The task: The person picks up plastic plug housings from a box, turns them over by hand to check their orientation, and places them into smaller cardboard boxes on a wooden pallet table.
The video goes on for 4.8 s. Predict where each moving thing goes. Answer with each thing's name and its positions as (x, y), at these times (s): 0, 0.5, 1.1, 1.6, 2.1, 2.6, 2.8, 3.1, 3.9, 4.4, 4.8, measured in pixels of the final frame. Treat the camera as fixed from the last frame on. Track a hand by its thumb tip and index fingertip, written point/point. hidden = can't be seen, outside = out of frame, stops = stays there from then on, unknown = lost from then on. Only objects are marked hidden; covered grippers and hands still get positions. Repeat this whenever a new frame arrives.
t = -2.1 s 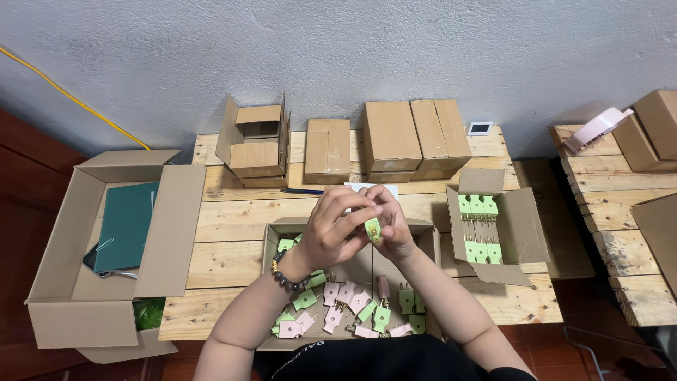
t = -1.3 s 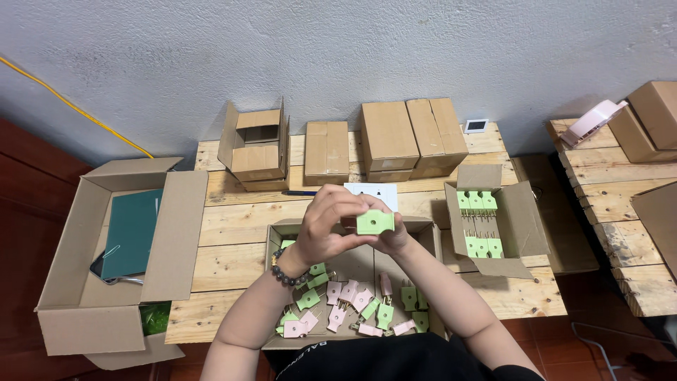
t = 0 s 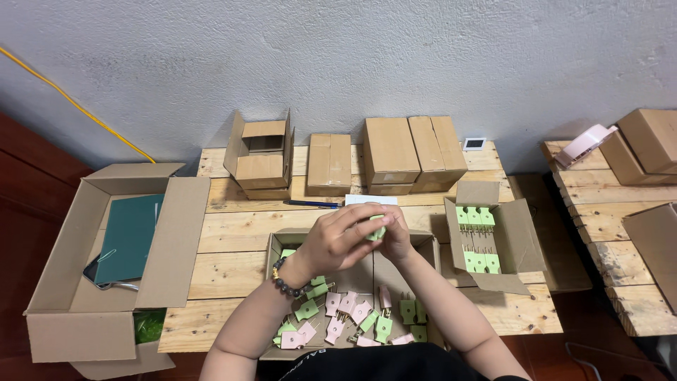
green plastic plug: (377, 226) (377, 218) (374, 215) (373, 217) (375, 217) (352, 188) (364, 177) (370, 197) (370, 192) (370, 188) hidden
left hand: (382, 239)/(389, 221) (377, 230)/(378, 205) (373, 225)/(371, 195) (369, 226)/(378, 205) (374, 230)/(375, 203) (360, 202)/(348, 178) (374, 186)/(370, 164) (368, 205)/(368, 192) (378, 201)/(379, 200) (368, 189)/(374, 187) (357, 195)/(365, 193)
right hand: (389, 215)/(369, 221) (396, 208)/(387, 215) (404, 212)/(372, 202) (396, 212)/(361, 204) (399, 206)/(376, 200) (374, 190)/(364, 190) (381, 200)/(386, 185) (384, 217)/(387, 195) (393, 206)/(391, 202) (390, 209)/(388, 198) (389, 214)/(386, 198)

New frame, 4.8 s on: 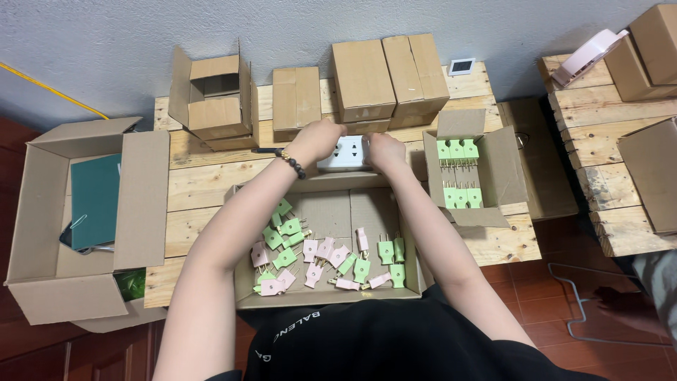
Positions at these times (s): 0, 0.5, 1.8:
left hand: (330, 142)/(340, 140) (337, 144)/(337, 149) (354, 178)/(356, 137)
right hand: (368, 160)/(365, 143) (368, 162)/(367, 148) (423, 168)/(427, 150)

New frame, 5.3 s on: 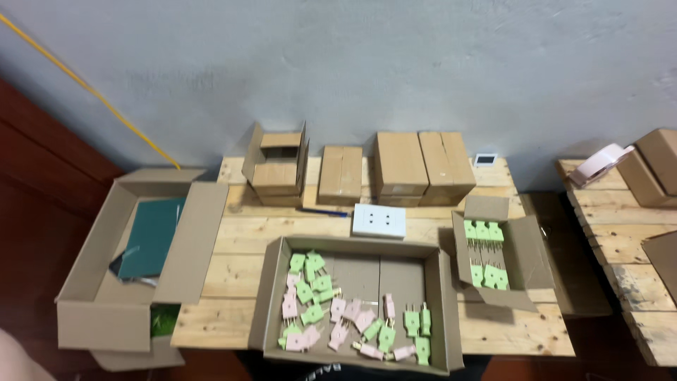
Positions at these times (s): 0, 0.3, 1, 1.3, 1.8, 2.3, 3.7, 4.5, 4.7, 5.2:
green plastic plug: hidden hidden hidden hidden hidden hidden (346, 290) (334, 270) (359, 259) (386, 280)

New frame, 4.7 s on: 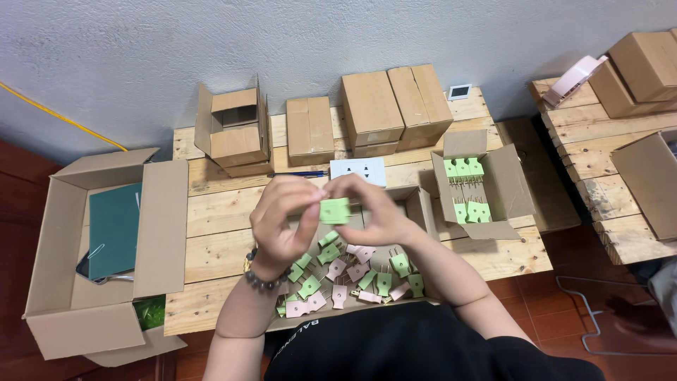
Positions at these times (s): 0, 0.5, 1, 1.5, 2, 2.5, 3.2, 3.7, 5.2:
green plastic plug: (335, 211) (365, 228) (366, 203) (372, 202) (366, 199) (367, 209) (367, 207) (370, 198) (359, 196)
left hand: (323, 203)/(326, 196) (362, 248)/(350, 213) (355, 209)/(361, 186) (364, 215)/(364, 187) (356, 210)/(355, 185) (366, 221)/(362, 191) (366, 225)/(362, 197) (371, 206)/(368, 179) (365, 213)/(352, 186)
right hand: (333, 230)/(331, 198) (364, 249)/(372, 207) (367, 221)/(381, 196) (377, 222)/(387, 187) (366, 218)/(382, 186) (382, 220)/(364, 186) (397, 217)/(385, 207) (383, 208)/(383, 206) (392, 196)/(388, 200)

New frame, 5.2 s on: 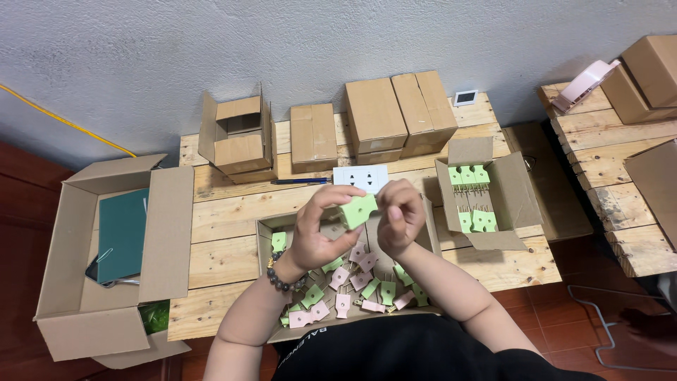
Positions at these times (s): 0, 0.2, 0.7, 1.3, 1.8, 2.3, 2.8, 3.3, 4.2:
green plastic plug: (359, 210) (365, 222) (359, 216) (363, 204) (353, 175) (352, 167) (350, 160) (349, 153) hidden
left hand: (364, 227)/(352, 200) (367, 227)/(364, 205) (366, 230)/(352, 194) (359, 218)/(359, 197) (350, 182)/(352, 164) (369, 165)/(368, 165) (371, 163)/(371, 167) (346, 160)/(357, 156) (348, 161)/(350, 163)
right hand: (392, 209)/(389, 213) (381, 237)/(389, 210) (381, 228)/(370, 209) (374, 211)/(387, 196) (383, 170)/(382, 153) (376, 184)/(381, 164) (381, 170)/(381, 169) (376, 183)/(375, 161) (373, 184)/(373, 161)

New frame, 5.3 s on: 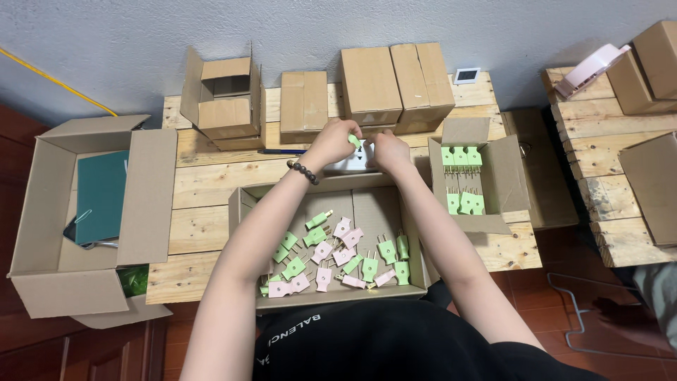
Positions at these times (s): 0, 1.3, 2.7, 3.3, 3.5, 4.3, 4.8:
green plastic plug: (353, 141) hidden (512, 194) (502, 196) (502, 196) (486, 216) (486, 216)
large open cardboard box of loose plugs: (330, 241) (330, 241) (330, 241) (331, 245) (332, 244) (246, 251) (251, 249)
small open cardboard box of green plugs: (474, 177) (474, 177) (474, 177) (474, 177) (474, 177) (469, 182) (435, 227)
left hand: (350, 145)/(359, 141) (361, 163)/(359, 148) (358, 177)/(365, 158) (350, 189)/(367, 175) (349, 187)/(367, 175) (269, 192)/(284, 177) (331, 230)/(339, 206)
right hand: (368, 167)/(368, 149) (377, 157)/(375, 154) (500, 203)/(494, 198) (488, 203)/(486, 196) (484, 200)/(484, 192) (487, 203)/(504, 178) (458, 222)/(451, 190)

